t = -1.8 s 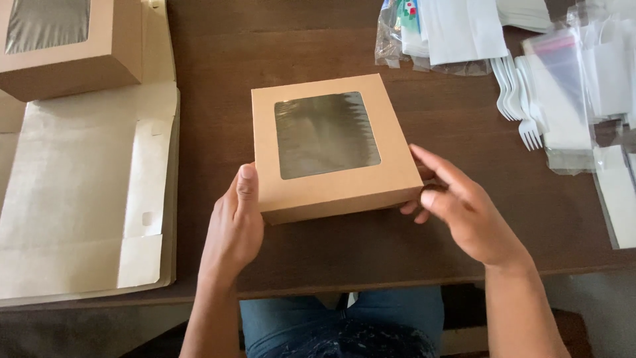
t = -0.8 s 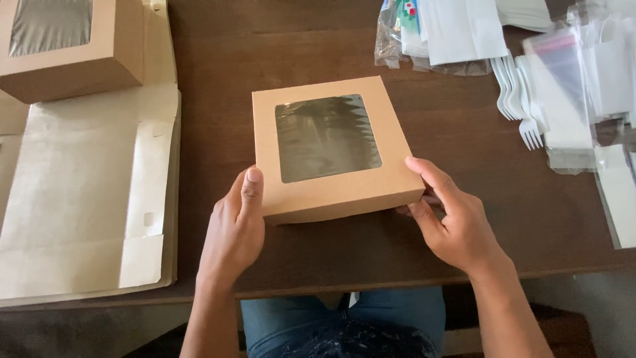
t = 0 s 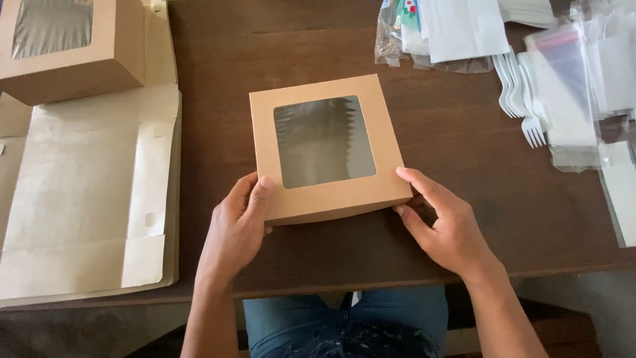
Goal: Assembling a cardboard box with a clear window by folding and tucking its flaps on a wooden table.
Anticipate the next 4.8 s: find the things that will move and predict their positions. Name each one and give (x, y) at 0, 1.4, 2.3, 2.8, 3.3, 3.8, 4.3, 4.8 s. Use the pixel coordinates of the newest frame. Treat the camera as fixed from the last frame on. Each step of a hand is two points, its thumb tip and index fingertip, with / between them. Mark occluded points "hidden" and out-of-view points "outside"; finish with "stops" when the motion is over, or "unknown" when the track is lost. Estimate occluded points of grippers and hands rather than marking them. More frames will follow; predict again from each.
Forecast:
brown cardboard box with clear window: (325, 144) (331, 166) (333, 159) (333, 157) (354, 169) (350, 174) (351, 175) (327, 165)
left hand: (269, 175)/(270, 179) (272, 127)/(261, 105) (268, 129)/(259, 106) (263, 131)/(256, 111) (315, 217)/(274, 163) (338, 247)/(303, 170) (339, 247)/(298, 177) (390, 300)/(347, 216)
right hand: (402, 207)/(401, 166) (391, 161)/(394, 149) (398, 132)/(406, 159) (423, 200)/(418, 180) (427, 107)/(416, 102) (405, 108)/(406, 141) (432, 208)/(458, 239) (413, 116)/(427, 142)

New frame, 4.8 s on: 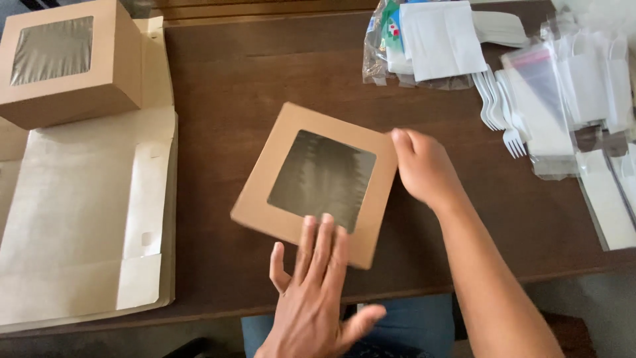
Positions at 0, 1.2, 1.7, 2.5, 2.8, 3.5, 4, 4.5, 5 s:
brown cardboard box with clear window: (320, 181) (331, 167) (316, 161) (318, 161) (324, 172) (328, 170) (334, 182) (320, 163) (297, 139)
left hand: (385, 311)/(341, 230) (354, 278)/(293, 214) (277, 170)/(257, 131) (310, 215)/(252, 186) (260, 181)/(224, 141) (293, 206)/(260, 175) (289, 192)/(274, 151) (268, 186)/(253, 163) (265, 172)/(235, 157)
right hand: (400, 132)/(414, 156) (409, 169)/(410, 149) (374, 106)/(376, 83) (387, 142)/(399, 127) (381, 127)/(397, 100) (399, 167)/(397, 153) (379, 124)/(365, 119) (365, 130)/(370, 109) (360, 133)/(374, 115)

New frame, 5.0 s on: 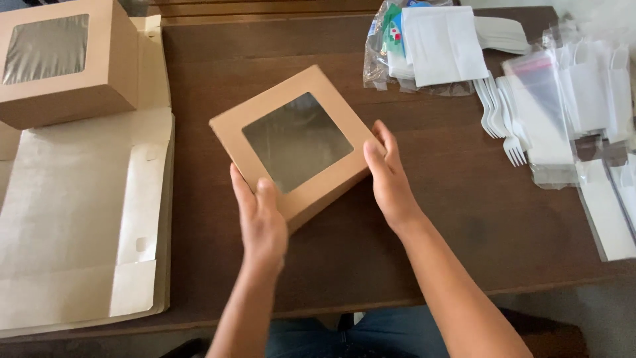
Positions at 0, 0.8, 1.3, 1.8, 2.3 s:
brown cardboard box with clear window: (297, 145) (310, 162) (305, 153) (321, 151) (313, 157)
left hand: (264, 179)/(233, 162) (254, 182)/(249, 159) (248, 187)/(230, 167) (267, 233)/(247, 201) (238, 155)/(205, 146)
right hand: (362, 141)/(376, 122) (369, 110)/(386, 95) (358, 206)/(375, 165) (404, 150)/(393, 132) (379, 160)/(370, 134)

